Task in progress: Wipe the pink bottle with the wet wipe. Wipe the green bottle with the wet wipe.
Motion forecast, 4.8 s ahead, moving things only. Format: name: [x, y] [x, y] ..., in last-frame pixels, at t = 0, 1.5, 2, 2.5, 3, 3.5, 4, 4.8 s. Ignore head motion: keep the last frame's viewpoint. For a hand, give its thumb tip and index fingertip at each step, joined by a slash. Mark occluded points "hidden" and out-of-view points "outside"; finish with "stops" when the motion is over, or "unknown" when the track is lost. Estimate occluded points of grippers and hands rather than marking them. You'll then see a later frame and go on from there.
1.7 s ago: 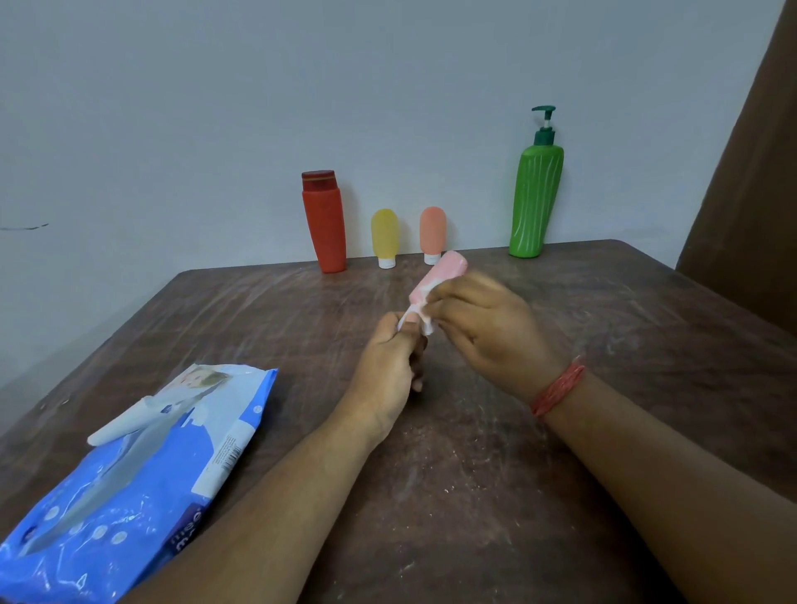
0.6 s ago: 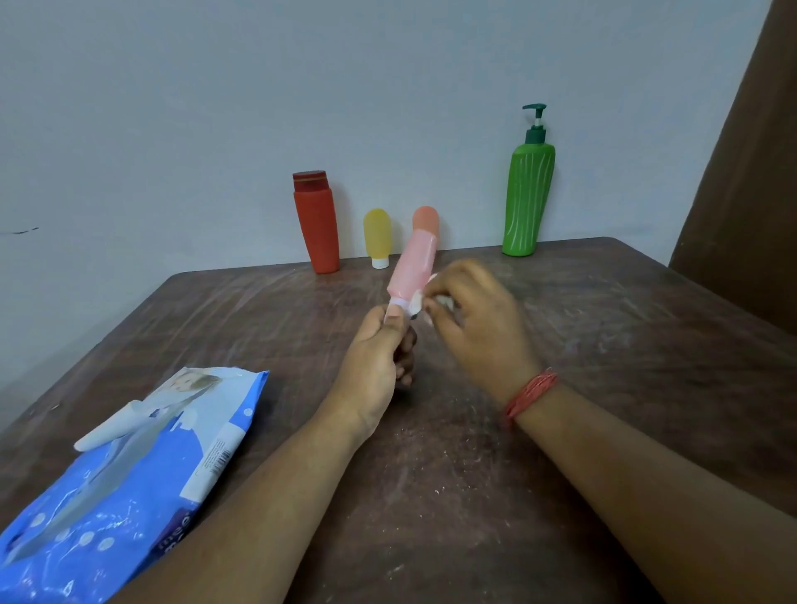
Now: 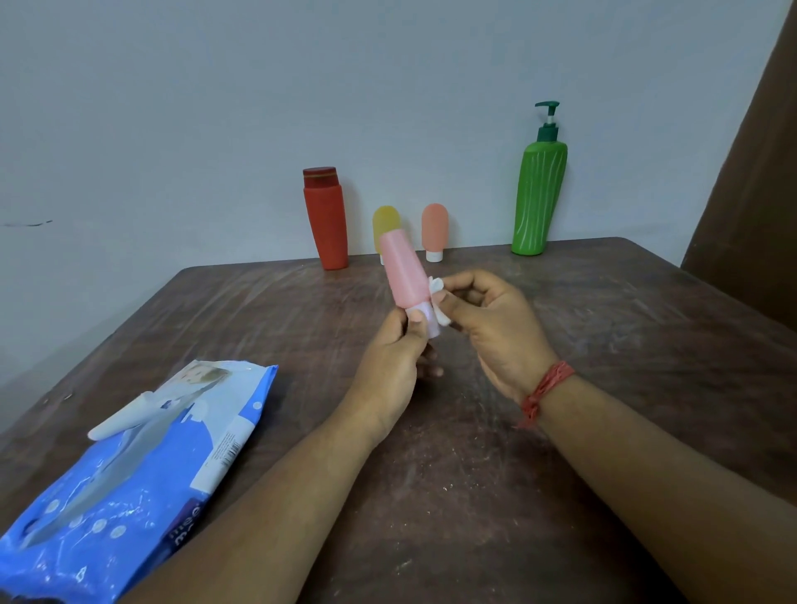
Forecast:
small pink bottle with pale cap: [407, 278] [386, 273] [374, 279] [389, 283] [407, 290] [474, 284] [508, 218] [499, 226]
white wet wipe: [438, 300] [431, 319] [422, 329] [428, 318] [432, 320] [509, 278] [544, 252] [537, 264]
left hand: [420, 308]/[439, 308] [414, 297]/[415, 286] [410, 298]/[403, 288] [409, 309]/[409, 296] [413, 315]/[394, 294] [432, 313]/[415, 262] [475, 201]/[469, 185] [483, 209]/[475, 203]
right hand: [434, 294]/[434, 290] [431, 316]/[415, 318] [422, 330]/[409, 328] [438, 310]/[426, 316] [442, 308]/[433, 312] [525, 273]/[515, 276] [560, 249]/[556, 246] [558, 258]/[550, 254]

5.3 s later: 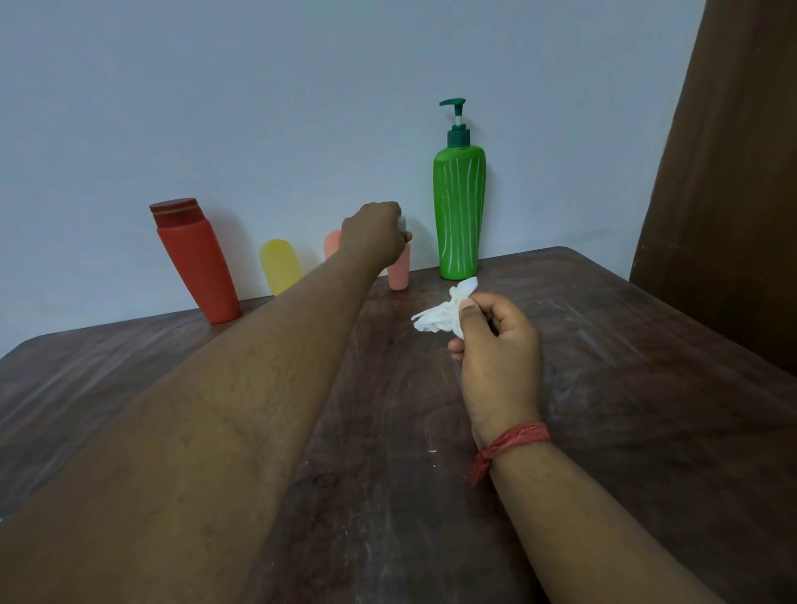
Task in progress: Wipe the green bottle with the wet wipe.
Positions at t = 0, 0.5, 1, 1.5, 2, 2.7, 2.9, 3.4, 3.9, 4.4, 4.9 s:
white wet wipe: [446, 313] [444, 314] [439, 315] [431, 317] [430, 317] [468, 306] [469, 307] [489, 295] [370, 348] [249, 410] [229, 363]
green pump bottle: [460, 203] [460, 203] [460, 203] [460, 203] [460, 203] [460, 203] [459, 204] [420, 217] [185, 497] [227, 519] [143, 505]
left hand: [404, 231]/[393, 223] [403, 225]/[387, 209] [396, 227]/[389, 212] [396, 226]/[398, 204] [399, 225]/[395, 201] [473, 137]/[432, 128] [474, 159]/[451, 151] [410, 149]/[391, 147] [138, 371]/[163, 378] [131, 423]/[241, 431] outside/[208, 390]
right hand: [470, 302]/[460, 294] [466, 301]/[455, 296] [462, 301]/[452, 297] [451, 302]/[442, 300] [450, 302]/[441, 302] [488, 303]/[476, 294] [490, 303]/[478, 294] [512, 296]/[504, 286] [399, 332]/[382, 337] [260, 415]/[241, 402] [258, 374]/[244, 341]

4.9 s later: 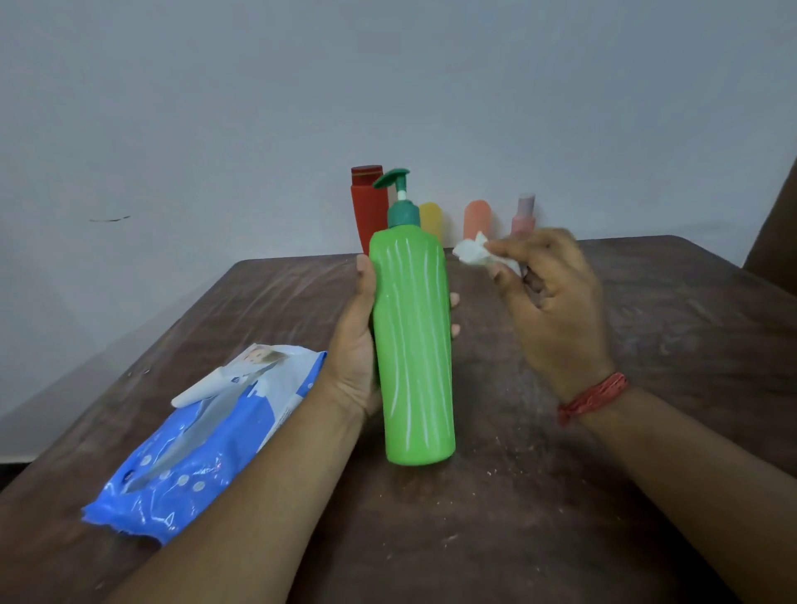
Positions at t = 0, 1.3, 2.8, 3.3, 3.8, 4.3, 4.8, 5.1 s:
white wet wipe: [479, 253] [504, 234] [476, 231] [481, 245] [458, 287] [451, 287] [466, 256] [447, 271]
green pump bottle: [412, 331] [467, 341] [473, 356] [449, 337] [433, 331] stops
left hand: [376, 263]/[440, 278] [462, 296]/[494, 301] [465, 302]/[527, 325] [432, 283]/[491, 308] [402, 281]/[476, 295] [406, 278]/[478, 293] [414, 281]/[488, 299] [408, 282]/[480, 295]
right hand: [497, 261]/[491, 240] [532, 238]/[508, 227] [528, 234]/[503, 214] [489, 260]/[483, 240] [481, 286]/[467, 272] [471, 284]/[455, 271] [492, 273]/[475, 251] [482, 295]/[455, 262]

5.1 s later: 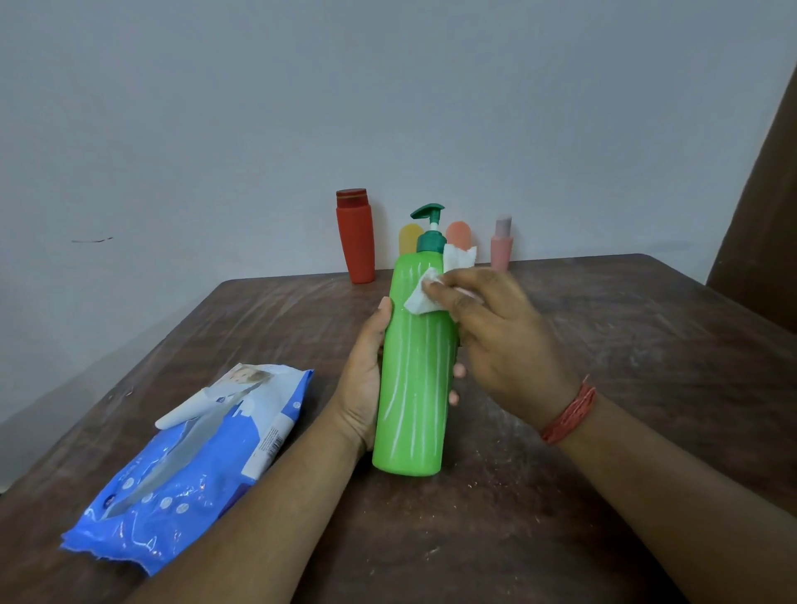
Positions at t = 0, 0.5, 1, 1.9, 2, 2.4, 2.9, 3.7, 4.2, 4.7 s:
white wet wipe: [427, 291] [424, 312] [429, 287] [434, 279] [440, 287] [446, 283] [442, 292] [453, 322] [467, 289] [427, 305]
left hand: [391, 301]/[458, 314] [395, 300]/[459, 314] [412, 303]/[472, 322] [404, 302]/[470, 323] [401, 301]/[468, 321] [389, 299]/[460, 320] [380, 301]/[458, 327] [380, 300]/[454, 325] [395, 301]/[463, 331] [380, 299]/[456, 320]
right hand: [460, 313]/[434, 283] [451, 308]/[433, 297] [459, 296]/[437, 266] [473, 292]/[446, 262] [475, 297]/[452, 269] [474, 293]/[459, 272] [460, 305]/[455, 295] [452, 315]/[454, 322] [467, 294]/[467, 287] [461, 315]/[444, 293]

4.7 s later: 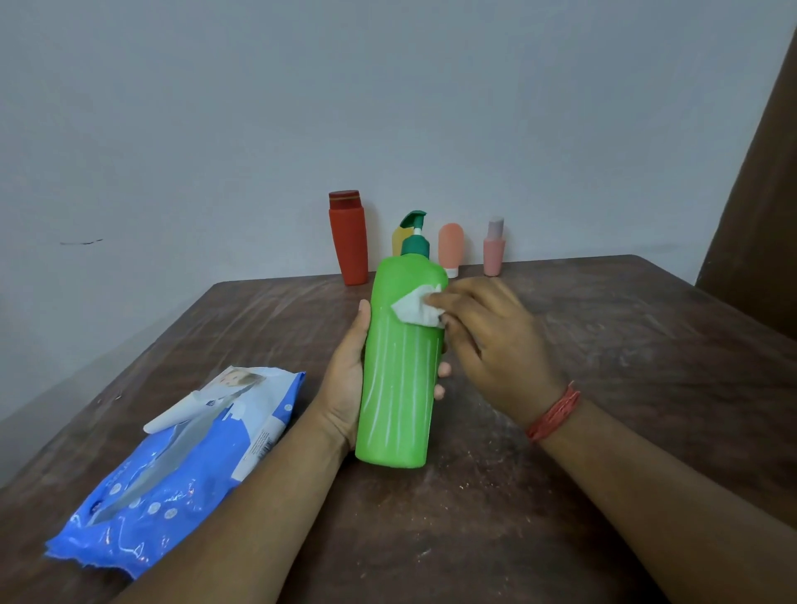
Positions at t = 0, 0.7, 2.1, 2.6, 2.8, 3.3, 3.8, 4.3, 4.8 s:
white wet wipe: [418, 306] [417, 320] [404, 329] [404, 347] [418, 315] [407, 320] [436, 360] [442, 376] [425, 387]
green pump bottle: [402, 347] [397, 345] [419, 358] [417, 359] [418, 356] [410, 353] [416, 349] stops
left hand: [372, 300]/[447, 321] [364, 300]/[436, 319] [399, 315]/[453, 346] [395, 315]/[446, 348] [379, 310]/[450, 346] [370, 308]/[440, 330] [394, 313]/[446, 333] [389, 315]/[440, 334] [393, 313]/[450, 335]
right hand: [452, 316]/[435, 294] [441, 327]/[434, 320] [433, 333]/[417, 320] [433, 345]/[414, 341] [447, 326]/[427, 311] [437, 334]/[415, 314] [467, 373]/[436, 343] [474, 374]/[441, 352] [464, 381]/[430, 363]

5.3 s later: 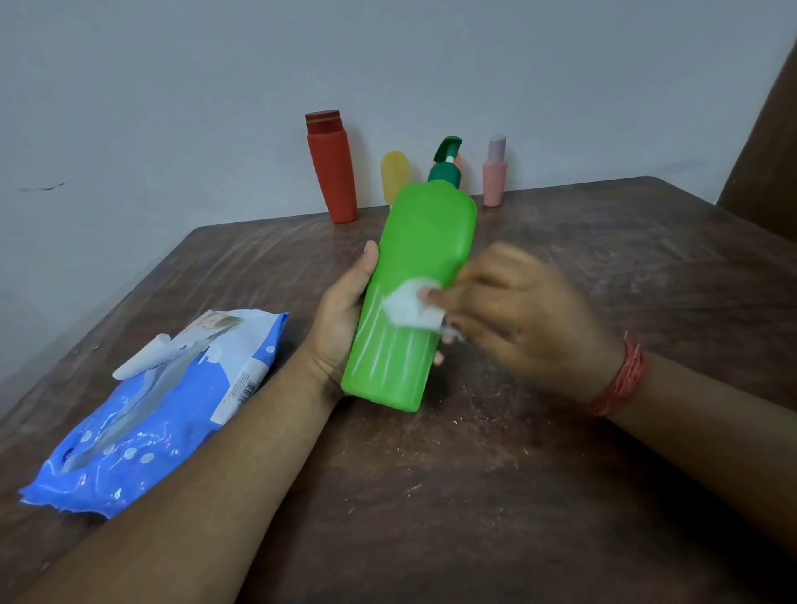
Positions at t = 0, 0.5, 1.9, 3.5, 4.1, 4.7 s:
white wet wipe: [412, 305] [442, 243] [428, 257] hidden [421, 271] [389, 331]
green pump bottle: [415, 281] [415, 286] [439, 305] hidden [426, 293] [398, 272]
left hand: [380, 246]/[457, 271] [384, 245]/[462, 276] [379, 240]/[488, 297] unknown
right hand: [447, 307]/[431, 284] [470, 255]/[453, 228] [466, 270]/[429, 244] unknown

